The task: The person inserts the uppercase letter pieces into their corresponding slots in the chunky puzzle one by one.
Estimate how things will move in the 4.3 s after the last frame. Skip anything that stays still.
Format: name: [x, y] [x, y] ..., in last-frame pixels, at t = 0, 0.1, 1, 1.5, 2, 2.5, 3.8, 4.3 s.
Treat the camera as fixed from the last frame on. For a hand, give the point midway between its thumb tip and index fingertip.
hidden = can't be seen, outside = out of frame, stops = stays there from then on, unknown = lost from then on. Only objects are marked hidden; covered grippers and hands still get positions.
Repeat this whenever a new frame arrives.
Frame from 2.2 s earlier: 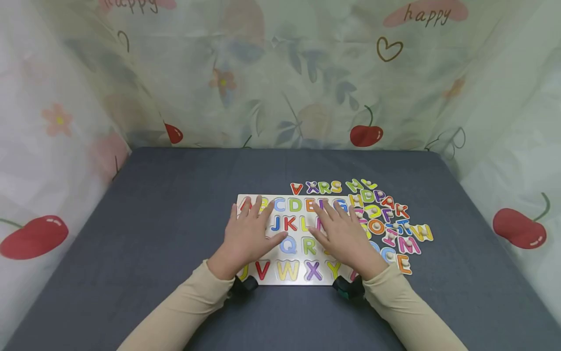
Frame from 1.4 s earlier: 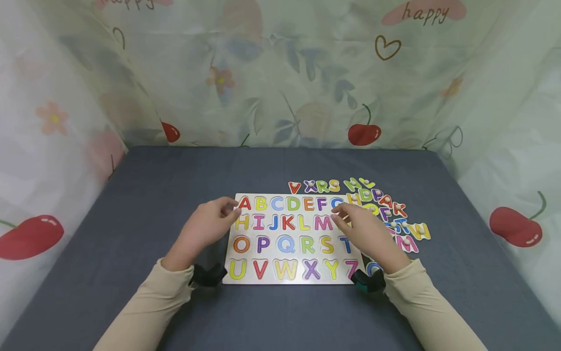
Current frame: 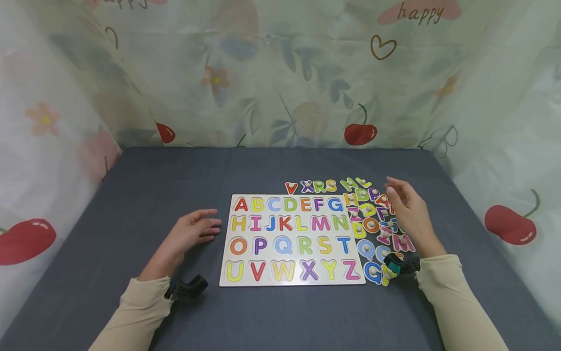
red letter A puzzle piece: [382, 201] [382, 201] [382, 201] [383, 201] [382, 201] [382, 201] [368, 178] [294, 165]
left hand: [219, 214] [220, 215] [227, 219] [231, 226] stops
right hand: [384, 182] [385, 181] [378, 186] [376, 195] [376, 198] [377, 199] [363, 177] [294, 163]

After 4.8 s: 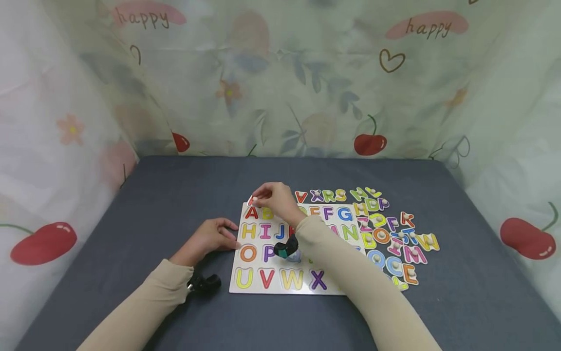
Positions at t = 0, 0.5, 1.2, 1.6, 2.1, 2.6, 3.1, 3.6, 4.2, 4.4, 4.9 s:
red letter A puzzle piece: [253, 200] [250, 211] stops
yellow letter B puzzle piece: [368, 240] [368, 240] [368, 240] [368, 240] [368, 240] [368, 240] [368, 240] [369, 239] [368, 239] [366, 233] [328, 213]
right hand: [255, 199] [251, 210] [251, 211] [258, 195] [333, 169] [383, 192] [367, 228] [364, 236] [365, 235] [363, 230] [327, 213]

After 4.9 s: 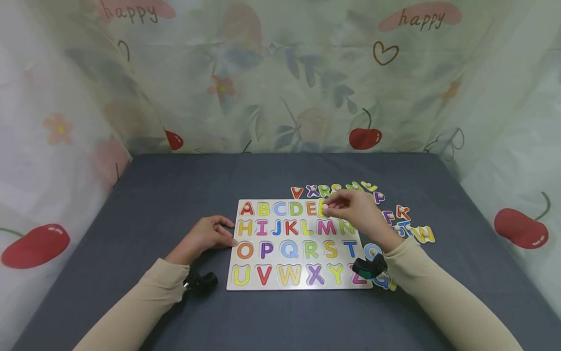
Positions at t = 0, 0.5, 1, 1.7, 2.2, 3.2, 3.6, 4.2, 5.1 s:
yellow letter B puzzle piece: [324, 208] [275, 198] [264, 205] stops
right hand: [323, 208] [276, 199] [264, 203] [263, 207] [264, 209] [312, 188] [354, 196] [386, 237] [385, 255]

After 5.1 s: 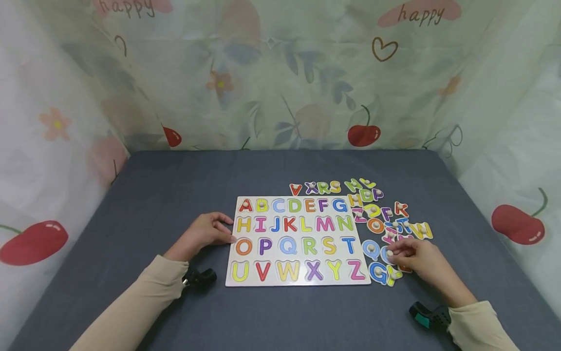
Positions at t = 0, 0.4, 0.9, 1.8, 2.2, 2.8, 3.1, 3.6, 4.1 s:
light blue letter C puzzle piece: [388, 254] [391, 252] [383, 231] [292, 200] [278, 201] stops
right hand: [383, 251] [385, 248] [377, 228] [292, 200] [279, 200] [277, 204] [278, 204] [277, 204] [298, 180]

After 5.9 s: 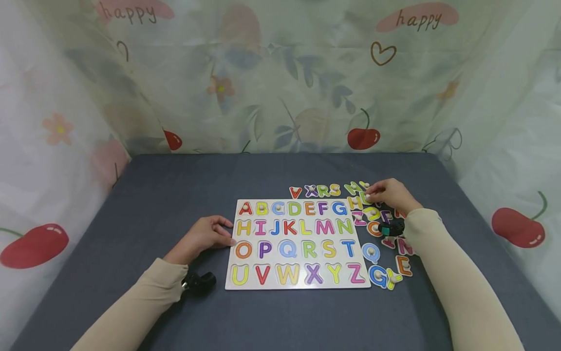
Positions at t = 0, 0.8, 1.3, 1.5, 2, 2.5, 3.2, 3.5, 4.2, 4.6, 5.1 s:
green letter D puzzle piece: [366, 197] [365, 189] [331, 183] [313, 187] [294, 204] stops
right hand: [363, 196] [361, 187] [330, 182] [313, 186] [293, 202] [292, 207] [292, 207] [292, 207] [330, 184] [363, 190] [394, 221]

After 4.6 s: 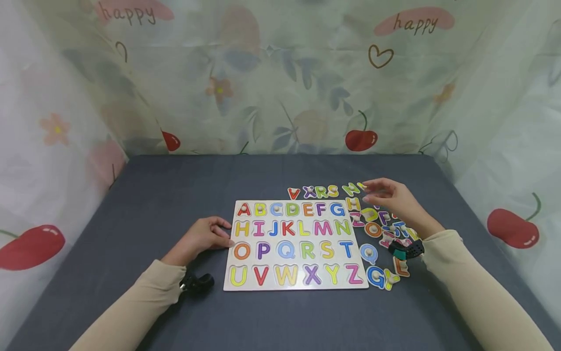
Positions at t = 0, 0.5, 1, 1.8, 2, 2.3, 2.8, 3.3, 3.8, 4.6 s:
orange letter E puzzle piece: [401, 266] [401, 266] [401, 266] [401, 265] [401, 265] [401, 265] [404, 266] [396, 236] [333, 203] [308, 206]
right hand: [361, 191] [391, 222] [399, 259] [393, 262] [392, 262] [392, 260] [397, 262] [387, 235] [330, 204] [306, 206]

